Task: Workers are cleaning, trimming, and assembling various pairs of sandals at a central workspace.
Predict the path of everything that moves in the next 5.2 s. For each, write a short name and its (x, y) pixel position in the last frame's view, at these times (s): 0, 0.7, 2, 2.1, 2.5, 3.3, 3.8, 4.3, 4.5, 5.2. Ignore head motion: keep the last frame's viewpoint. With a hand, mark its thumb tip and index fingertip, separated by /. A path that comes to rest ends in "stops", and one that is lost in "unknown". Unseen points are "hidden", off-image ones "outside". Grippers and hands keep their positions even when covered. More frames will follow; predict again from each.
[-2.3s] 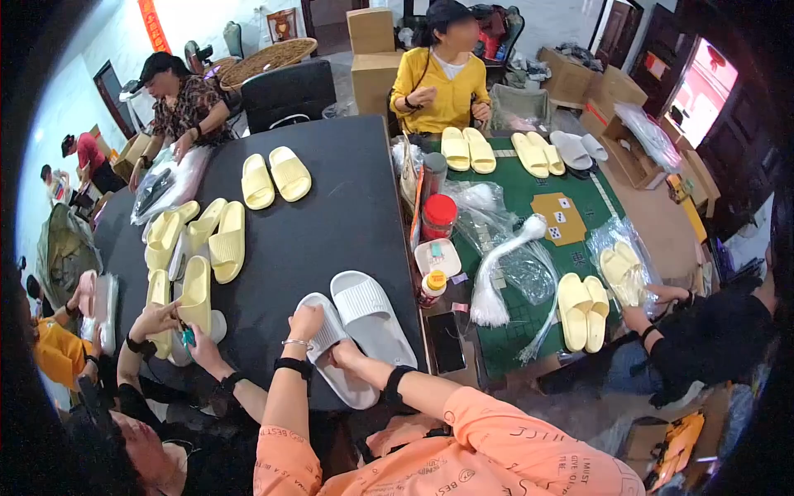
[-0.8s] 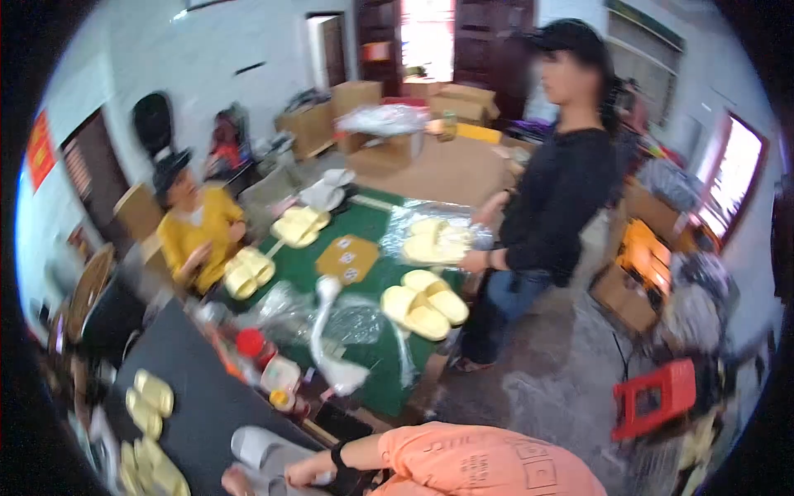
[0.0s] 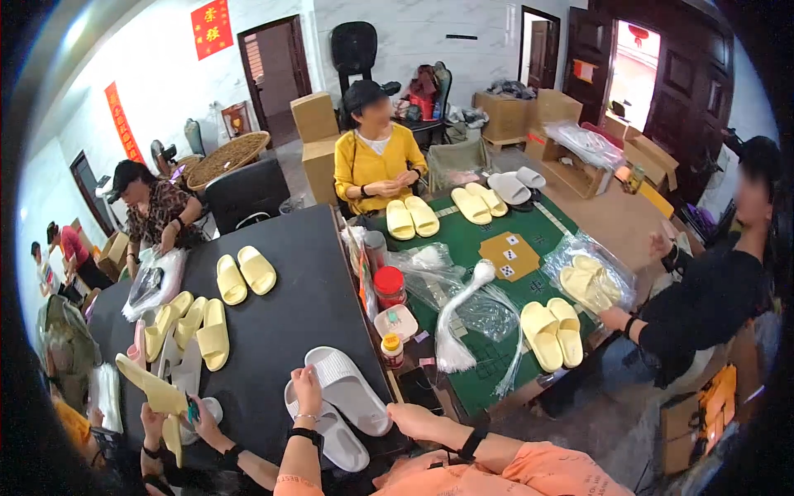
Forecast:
light grey slide sandal: (328, 429) (329, 421) (336, 421) (333, 425) (334, 423) (313, 418) (316, 420) (320, 423) (325, 420) (326, 420)
left hand: (309, 373)/(309, 368) (320, 376)/(320, 377) (305, 367)/(315, 364) (303, 367)/(314, 364) (300, 366)/(300, 357) (313, 383)/(313, 384) (309, 377)/(312, 377) (312, 378)/(315, 380) (322, 370)/(324, 370) (320, 375)/(324, 376)
right hand: (395, 418)/(392, 415) (359, 426)/(359, 424) (319, 372)/(315, 365) (317, 372)/(314, 368) (318, 376)/(317, 372) (311, 377)/(312, 379) (317, 362)/(315, 361) (319, 380)/(320, 385) (332, 368)/(332, 371) (331, 373)/(333, 375)

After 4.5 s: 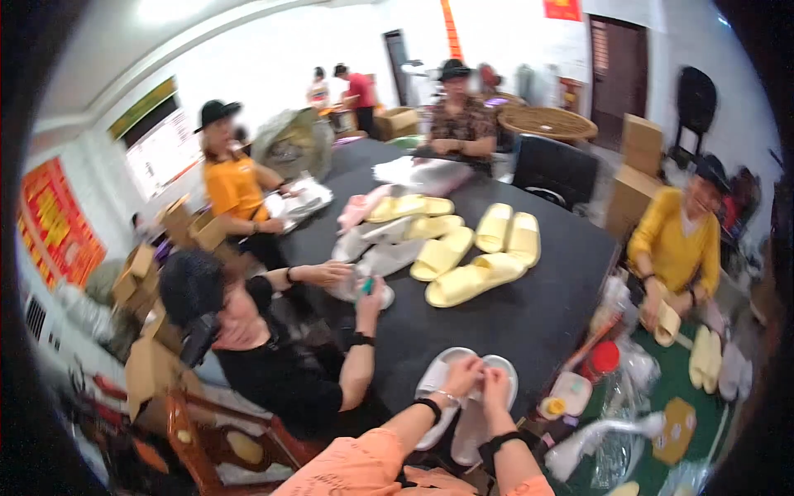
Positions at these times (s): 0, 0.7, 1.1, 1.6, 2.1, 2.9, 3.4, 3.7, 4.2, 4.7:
left hand: (482, 364)/(483, 366) (476, 365)/(478, 368) (477, 364)/(476, 367) (481, 360)/(482, 361) (466, 351)/(470, 354) (469, 357)/(471, 361) (478, 360)/(479, 361) (480, 359)/(481, 361) (474, 364)/(478, 364) (411, 391)/(407, 381)
right hand: (489, 370)/(486, 371) (484, 373)/(483, 374) (483, 371)/(482, 372) (486, 366)/(486, 368) (473, 363)/(473, 364) (474, 365)/(474, 367) (482, 367)/(480, 369) (483, 364)/(480, 367) (486, 370)/(487, 367) (431, 410)/(444, 402)

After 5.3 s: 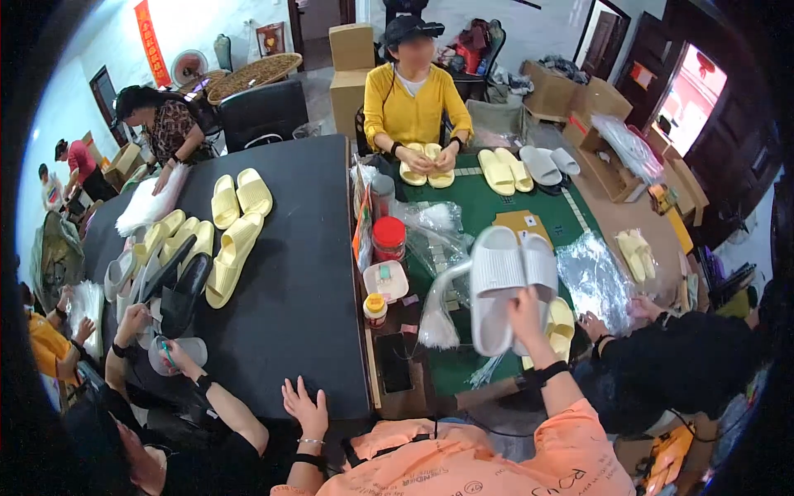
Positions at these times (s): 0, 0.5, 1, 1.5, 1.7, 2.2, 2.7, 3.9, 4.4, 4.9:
light grey slide sandal: (495, 289) (526, 309) stops
light grey slide sandal: (537, 283) (563, 312) (555, 306) stops
pale yellow slide sandal: (226, 273) (226, 273) (226, 273) (223, 269) (238, 261) (248, 284) (260, 347) (307, 377) (302, 378) (310, 366)
pale yellow slide sandal: (242, 238) (242, 238) (242, 238) (240, 237) (254, 229) (258, 241) (267, 296) (321, 338) (283, 286) (280, 329)
left hand: (320, 395)/(299, 380) (320, 395)/(298, 378) (313, 388)/(297, 376) (233, 286)/(233, 289) (233, 275)/(229, 278) (247, 294)/(246, 295) (242, 348)/(238, 338) (307, 403)/(313, 385) (309, 363)/(298, 372) (291, 343)/(280, 335)
right hand: (511, 304)/(515, 298) (534, 316)/(541, 304) (508, 338)/(507, 328) (479, 369)/(477, 367) (485, 389)/(483, 387) (467, 386)/(464, 384) (343, 322)/(333, 314) (300, 357)/(305, 334) (276, 290)/(282, 260) (405, 327)/(404, 323)

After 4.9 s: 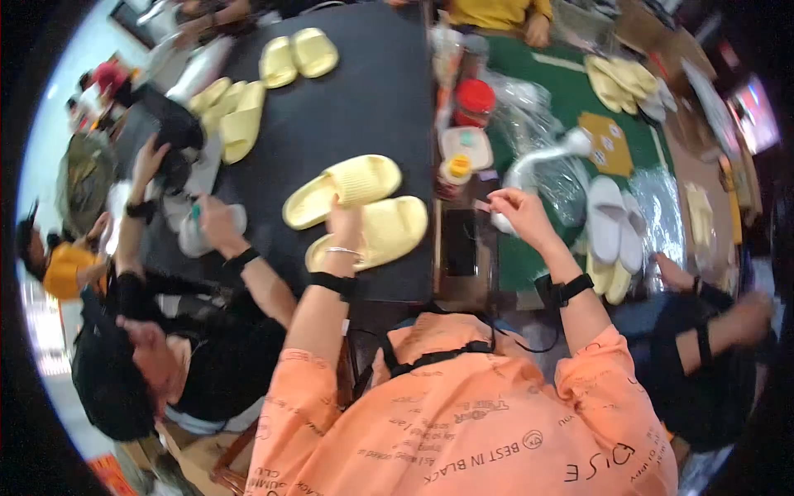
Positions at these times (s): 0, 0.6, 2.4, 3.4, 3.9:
pale yellow slide sandal: (372, 233) (383, 189) stops
pale yellow slide sandal: (344, 188) (329, 185) (361, 190) (339, 213) (344, 214)
left hand: (355, 204)/(342, 195) (356, 179)/(357, 178) (447, 288)/(435, 301) (346, 155)/(346, 153) (345, 162)/(344, 165)
right hand: (497, 202)/(495, 199) (563, 272)/(566, 275) (566, 260)/(566, 276) (383, 248)/(378, 259) (328, 215)/(326, 223)

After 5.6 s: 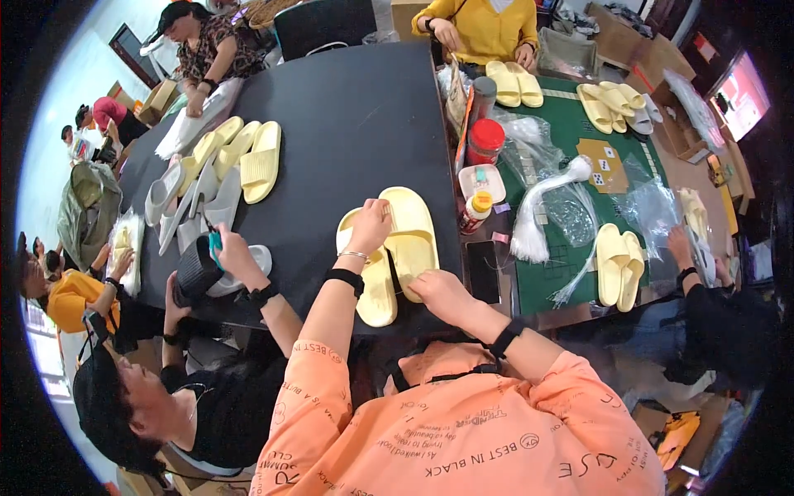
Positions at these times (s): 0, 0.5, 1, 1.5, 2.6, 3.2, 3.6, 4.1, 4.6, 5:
pale yellow slide sandal: (411, 242) (427, 255) (419, 250) (428, 244) (423, 262) stops
pale yellow slide sandal: (368, 273) (377, 275) (376, 279) (390, 279) (374, 278) stops
thin plastic tag fastener: (397, 250) hidden hidden hidden (397, 211) (372, 210) (373, 215) stops
left hand: (386, 215)/(385, 205) (394, 212)/(390, 217) (378, 205)/(380, 213) (369, 212)/(363, 197) (377, 212)/(378, 210) (367, 214)/(371, 211) stops
right hand: (420, 293)/(416, 288) (410, 272)/(409, 260) (391, 255)/(392, 244) (362, 227)/(357, 232) (387, 216)/(388, 218) (380, 215)/(380, 217) stops

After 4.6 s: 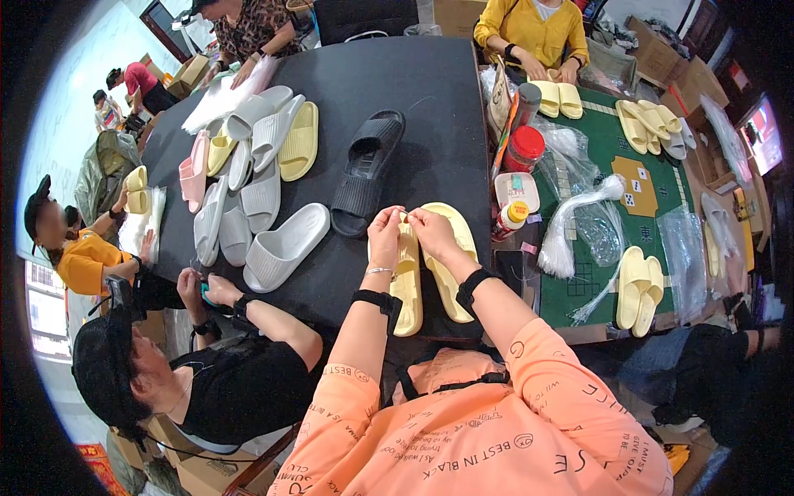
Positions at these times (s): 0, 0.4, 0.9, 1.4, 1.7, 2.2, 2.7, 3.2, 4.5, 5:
pale yellow slide sandal: (449, 262) (447, 262) (447, 254) (457, 248) (447, 250) (459, 280) (527, 205) (679, 263) (666, 294) (666, 294)
pale yellow slide sandal: (401, 277) (399, 276) (397, 285) (395, 278) (391, 288) (401, 280) (442, 232) (649, 257) (644, 284) (644, 284)
pair of black slide sandals: (367, 172) (367, 172) (367, 172) (367, 172) (367, 172) (367, 172) (367, 172) (367, 172) (365, 153) (490, 188)
left hand: (398, 211)/(403, 209) (398, 211)/(404, 210) (395, 220)/(402, 210) (393, 212)/(401, 210) (388, 215)/(397, 209) (422, 227)/(421, 227) (519, 243)/(512, 205) (492, 258)/(494, 248) (355, 216)/(352, 205) (377, 223)/(376, 212)

